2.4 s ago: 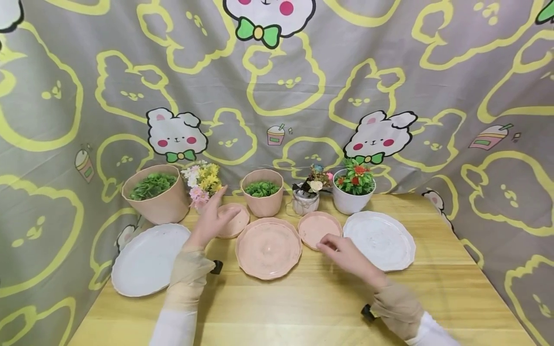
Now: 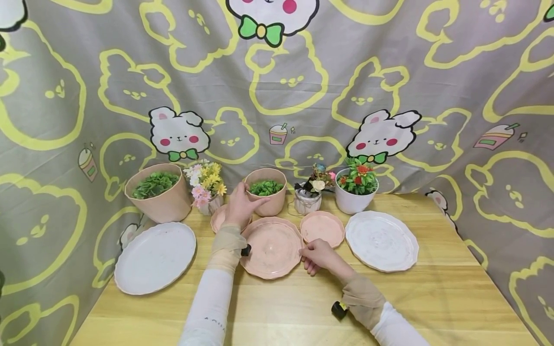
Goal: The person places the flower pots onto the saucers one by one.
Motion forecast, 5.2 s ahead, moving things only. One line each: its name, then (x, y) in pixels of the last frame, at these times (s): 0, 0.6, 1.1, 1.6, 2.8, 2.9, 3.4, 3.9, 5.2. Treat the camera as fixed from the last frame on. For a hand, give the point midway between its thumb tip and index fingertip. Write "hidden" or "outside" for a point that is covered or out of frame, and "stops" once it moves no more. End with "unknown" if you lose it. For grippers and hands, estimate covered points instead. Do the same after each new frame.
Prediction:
medium peach pot with green plant: (267, 192) (263, 192) (263, 195) (264, 214) (267, 229) stops
left hand: (259, 195) (255, 195) (253, 198) (252, 221) (253, 236) (252, 234) (245, 224) (240, 214) (328, 205)
right hand: (302, 259) (302, 259) (302, 259) (302, 259) (302, 259) (302, 259) (309, 255) (335, 245) (415, 227)

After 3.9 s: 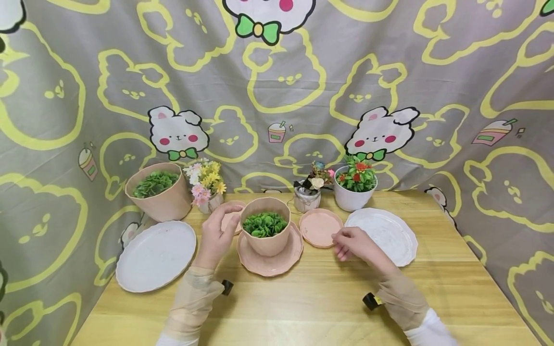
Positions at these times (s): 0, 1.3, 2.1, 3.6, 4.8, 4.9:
white pot with red flowers: (355, 185) (355, 185) (355, 185) (354, 185) (393, 187) (396, 191)
left hand: (239, 212) (326, 203) (354, 243) (357, 251) stops
right hand: (334, 242) (414, 223) (419, 209) (377, 185) (421, 187) (425, 192)

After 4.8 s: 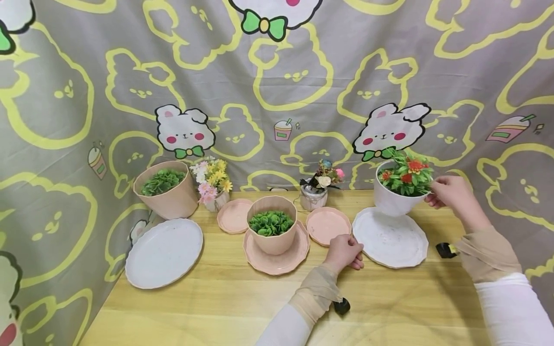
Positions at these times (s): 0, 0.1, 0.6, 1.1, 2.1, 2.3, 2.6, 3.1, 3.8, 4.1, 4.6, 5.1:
white pot with red flowers: (403, 186) (405, 190) (405, 211) (401, 218) stops
left hand: (364, 251) (364, 250) (364, 250) (364, 250) (365, 251) (364, 251) (357, 247) (340, 248) (335, 249) stops
right hand: (432, 187) (436, 191) (435, 212) (430, 218) (438, 219) (444, 221) (447, 224) (429, 227) (358, 225) (341, 213) (327, 201) (325, 196)

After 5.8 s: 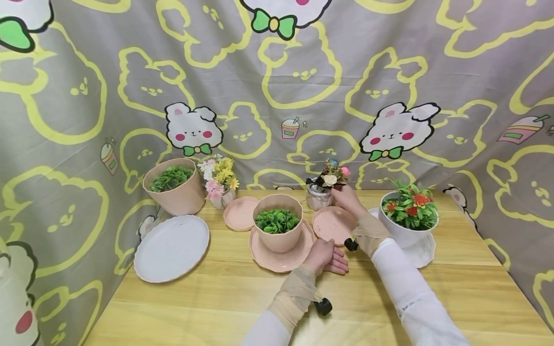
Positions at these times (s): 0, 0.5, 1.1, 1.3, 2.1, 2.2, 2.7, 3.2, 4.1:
small marbled pot with roses: (320, 190) (320, 190) (320, 190) (320, 190) (325, 186) (327, 187) (336, 201) (338, 210) (338, 214)
right hand: (333, 191) (322, 195) (320, 194) (320, 193) (326, 187) (327, 186) (339, 199) (341, 210) (341, 213)

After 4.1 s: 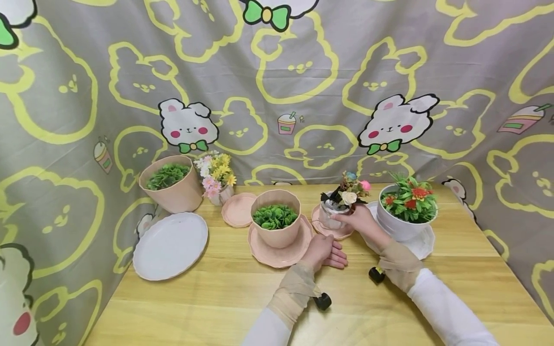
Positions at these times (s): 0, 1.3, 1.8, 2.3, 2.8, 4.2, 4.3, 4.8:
left hand: (339, 242) (346, 234) (344, 219) (313, 205) (258, 198) (195, 213) (195, 213) (205, 212)
right hand: (339, 208) (344, 210) (348, 216) (329, 237) (296, 258) (224, 233) (226, 230) (230, 228)

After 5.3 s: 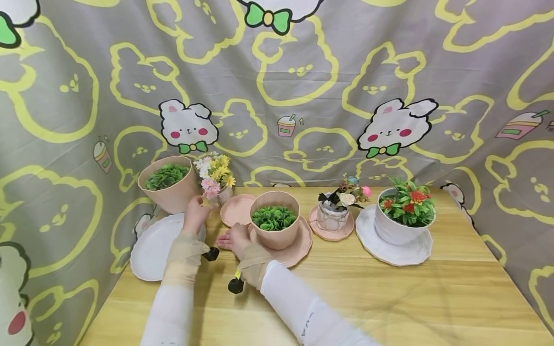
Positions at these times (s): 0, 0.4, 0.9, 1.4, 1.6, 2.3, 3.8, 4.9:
small pot with yellow, pink and white flowers: (217, 181) (217, 181) (217, 181) (217, 181) (217, 181) (215, 180) (236, 193) (235, 195)
left hand: (208, 200) (206, 193) (215, 186) (215, 186) (214, 185) (212, 185) (232, 200) (226, 203)

